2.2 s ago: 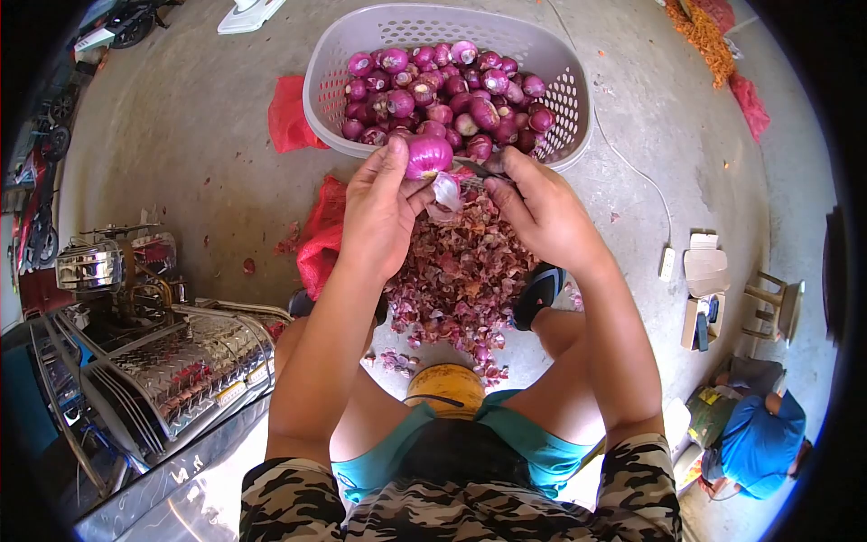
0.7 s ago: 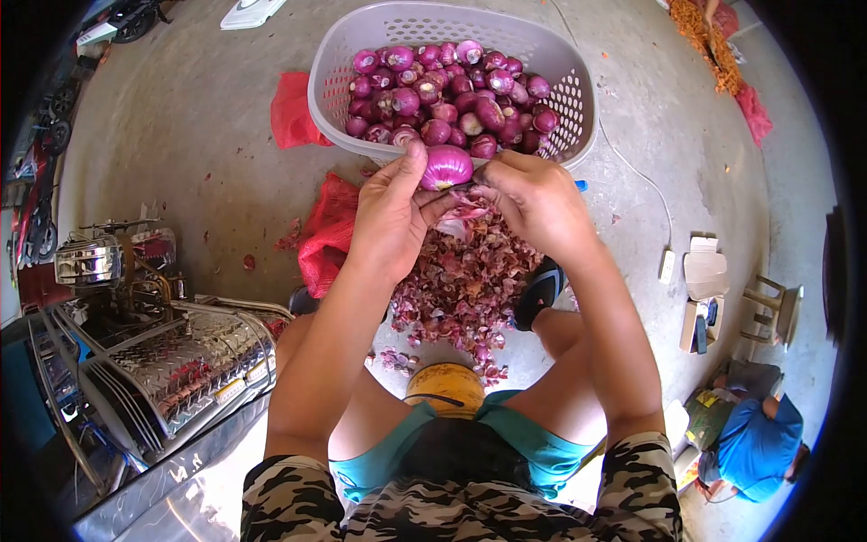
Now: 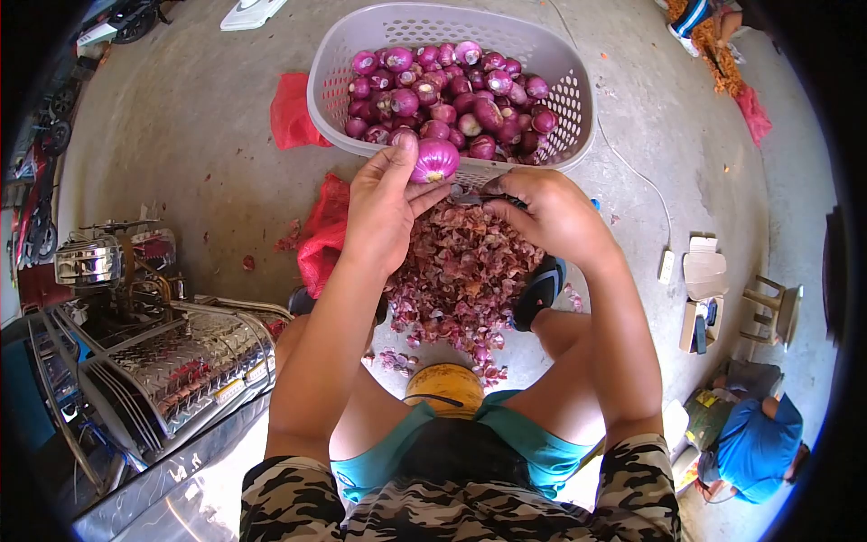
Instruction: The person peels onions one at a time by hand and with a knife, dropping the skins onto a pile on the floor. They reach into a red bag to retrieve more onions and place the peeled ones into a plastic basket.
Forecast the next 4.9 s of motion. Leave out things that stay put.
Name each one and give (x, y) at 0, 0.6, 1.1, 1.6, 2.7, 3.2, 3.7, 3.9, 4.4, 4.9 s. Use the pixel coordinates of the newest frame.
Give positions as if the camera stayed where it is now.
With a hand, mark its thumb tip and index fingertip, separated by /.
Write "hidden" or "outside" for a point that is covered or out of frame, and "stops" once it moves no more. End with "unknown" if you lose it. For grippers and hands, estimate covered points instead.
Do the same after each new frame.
peeled red onion: (433, 160) (458, 89) (458, 61) (458, 61) hidden hidden hidden hidden hidden hidden
red onion with papery skin: hidden hidden hidden hidden hidden hidden (309, 237) (386, 169) (451, 186) (450, 177)
blue utility knife: (501, 199) (504, 221) (506, 218) (499, 191) (498, 204) (504, 205) (483, 189) (488, 173) (497, 172) (484, 161)
left hand: (402, 139)/(425, 144) (434, 109)/(449, 105) (362, 173)/(355, 170) (350, 251)/(348, 248) (367, 237)/(366, 229) (366, 236)/(365, 226) (296, 238)/(314, 213) (348, 156)/(392, 135) (428, 163)/(467, 155) (435, 184)/(445, 140)
right hand: (495, 208)/(502, 195) (504, 229)/(512, 221) (505, 229)/(510, 214) (500, 211)/(509, 186) (499, 215)/(506, 197) (503, 217)/(512, 198) (490, 206)/(492, 185) (466, 198)/(484, 179) (465, 215)/(489, 163) (486, 171)/(475, 187)

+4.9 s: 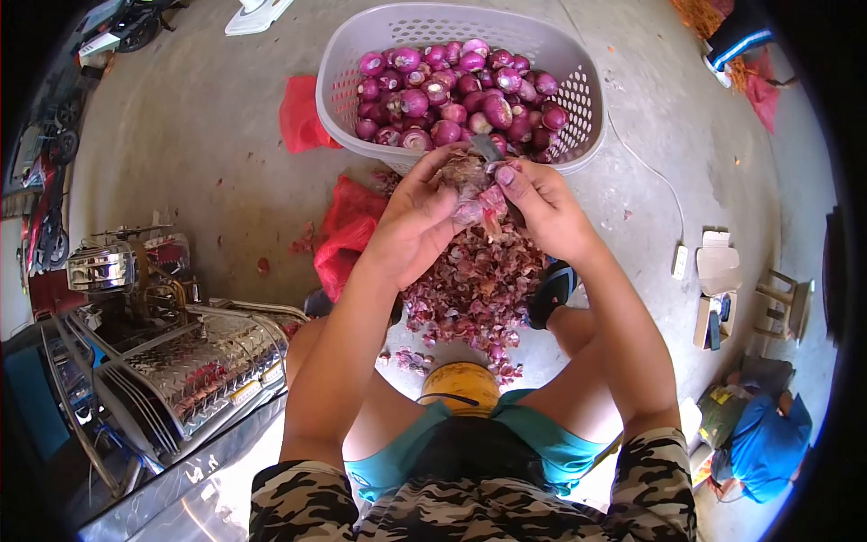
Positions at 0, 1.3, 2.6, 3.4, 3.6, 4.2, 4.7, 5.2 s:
red onion with papery skin: (462, 180) (462, 172) (446, 166) (464, 187) (435, 174) (442, 173) (463, 172) (476, 165)
blue utility knife: (496, 163) (499, 159) (500, 182) (499, 178) (499, 186) (521, 189) (537, 181) (541, 174)
left hand: (448, 188)/(456, 142) (460, 207)/(454, 140) (462, 191)/(428, 131) (472, 218)/(453, 155) (439, 198)/(422, 141) (445, 177)/(432, 144) (462, 182)/(447, 132) (470, 195)/(448, 139)
right hand: (498, 173)/(488, 188) (484, 180)/(482, 164) (501, 194)/(514, 172) (494, 191)/(497, 189) (505, 189)/(499, 181) (484, 201)/(503, 174) (498, 184)/(498, 176) (518, 161)/(517, 170)

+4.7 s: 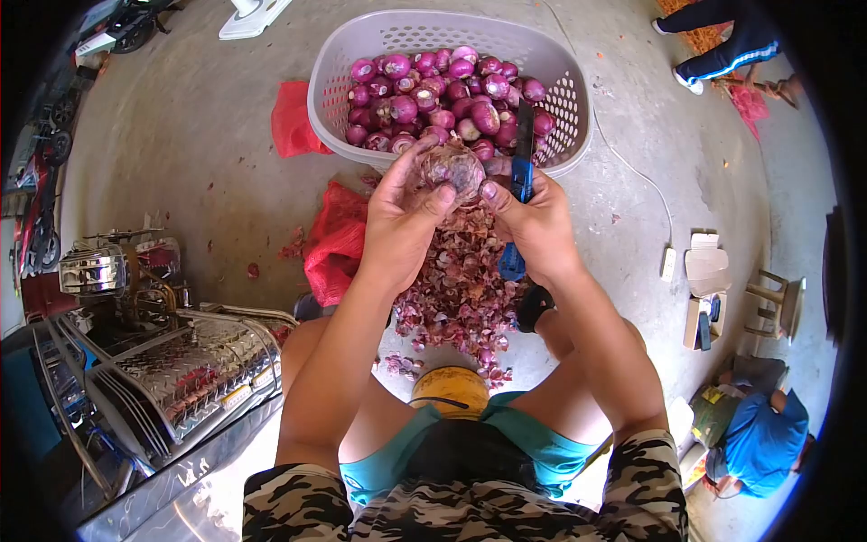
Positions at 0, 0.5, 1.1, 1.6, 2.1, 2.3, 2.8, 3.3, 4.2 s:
red onion with papery skin: (450, 175) (462, 168) (435, 167) (433, 174) (439, 179) (436, 181) (431, 174) (423, 177) (450, 190)
blue utility knife: (522, 183) (526, 177) (490, 191) (475, 191) (473, 193) (469, 194) (464, 195) (459, 205) (524, 186)
left hand: (449, 184)/(435, 136) (456, 197)/(436, 143) (455, 197)/(424, 131) (449, 199)/(421, 138) (451, 199)/(424, 146) (445, 197)/(425, 154) (438, 188)/(419, 149) (427, 191)/(414, 152) (440, 186)/(446, 166)
right hand: (484, 186)/(484, 179) (503, 164)/(502, 173) (486, 201)/(495, 192) (466, 203)/(482, 199) (470, 206)/(480, 205) (468, 206)/(478, 208) (465, 206)/(473, 210) (449, 220)/(466, 215) (486, 187)/(493, 176)

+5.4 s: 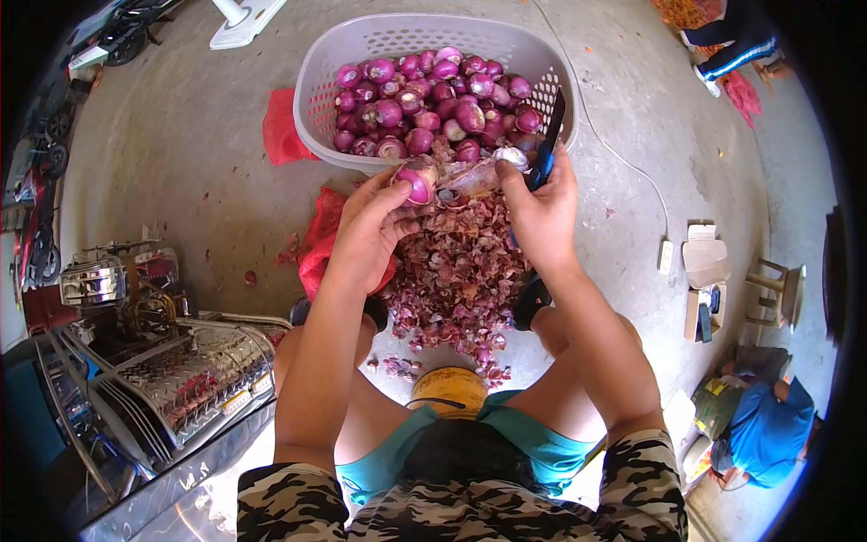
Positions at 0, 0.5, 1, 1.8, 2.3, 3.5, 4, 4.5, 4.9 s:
red onion with papery skin: (415, 183) (393, 172) (403, 179) (407, 174) (407, 177) (400, 178) (403, 173) (398, 170) (408, 168)
blue utility knife: (543, 163) (491, 192) (463, 186) (451, 194) (455, 184) (459, 191) (454, 194) (459, 184) (449, 193)
left hand: (400, 183)/(411, 168) (397, 183)/(387, 151) (402, 187)/(395, 157) (383, 181)/(401, 158) (382, 182)/(402, 156) (402, 198)/(389, 152) (395, 196)/(389, 144) (366, 191)/(385, 143) (377, 179)/(396, 154)
right hand: (504, 161)/(519, 137) (473, 194)/(498, 175) (463, 194)/(469, 187) (449, 202)/(462, 196) (454, 193)/(465, 190) (456, 201)/(463, 195) (456, 201)/(450, 204) (459, 193)/(460, 200) (449, 201)/(455, 200)

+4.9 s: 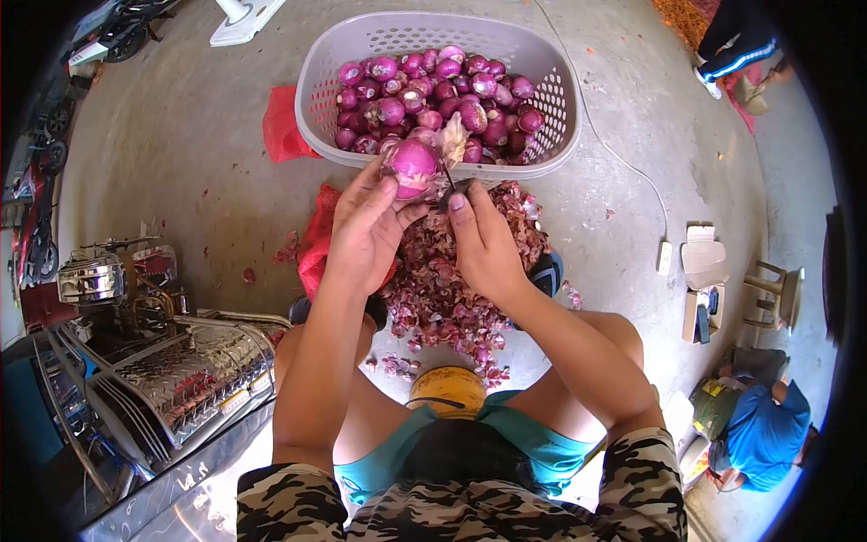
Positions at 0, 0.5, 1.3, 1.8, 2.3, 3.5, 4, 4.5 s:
red onion with papery skin: (413, 167) (407, 159) (407, 165) (401, 171) (408, 175) (419, 184) (437, 204) (415, 194)
blue utility knife: (454, 192) (453, 198) (444, 197) (440, 201) (439, 190) (483, 179) (515, 172) (505, 178)
left hand: (381, 177)/(401, 152) (373, 172)/(394, 144) (408, 186)/(401, 153) (418, 190)/(393, 147) (424, 195)/(397, 151) (396, 185)/(401, 152) (416, 198)/(424, 169) (409, 213)/(399, 154)
right hand: (454, 200)/(459, 199) (454, 210)/(459, 203) (441, 209)/(453, 199) (438, 214)/(450, 198) (438, 203)/(452, 199) (464, 187)/(463, 179) (475, 164)/(488, 151) (475, 186)/(494, 164)

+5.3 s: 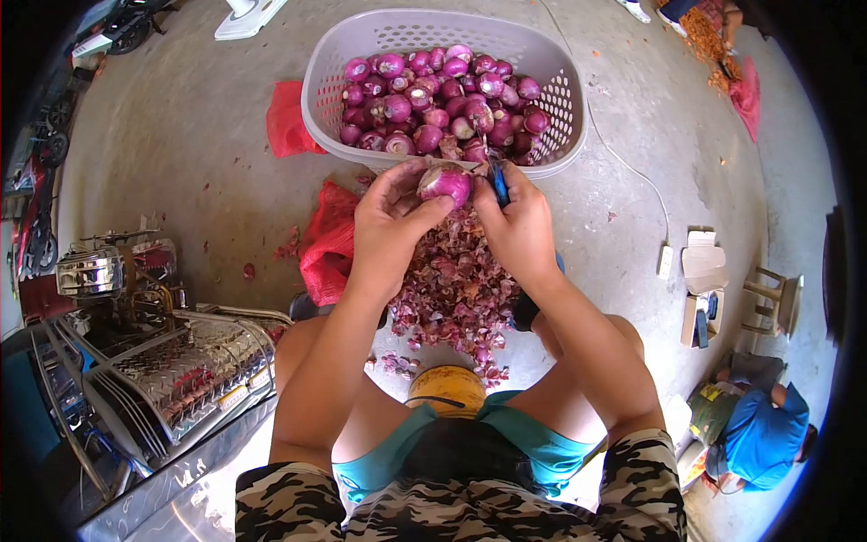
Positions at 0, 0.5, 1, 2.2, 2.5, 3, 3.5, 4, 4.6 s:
red onion with papery skin: (444, 187) (447, 187) (430, 186) (432, 197) (440, 212) (447, 217) (452, 212) (449, 202) (475, 273)
blue utility knife: (499, 183) (511, 188) (499, 192) (491, 182) (481, 188) (489, 184) (508, 179) (507, 181) (512, 172)
left hand: (447, 199)/(422, 161) (455, 213)/(431, 159) (449, 216)/(415, 147) (436, 226)/(428, 168) (443, 237)/(446, 185) (449, 243)/(454, 193) (459, 244)/(447, 190) (444, 222)/(448, 169) (420, 198)/(416, 158)
right hand: (478, 185)/(491, 188) (481, 186)/(493, 182) (481, 201)/(475, 165) (473, 199)/(483, 186) (468, 211)/(474, 206) (476, 210)/(483, 199) (483, 186)/(479, 183) (484, 189)/(478, 180) (510, 187)/(522, 177)

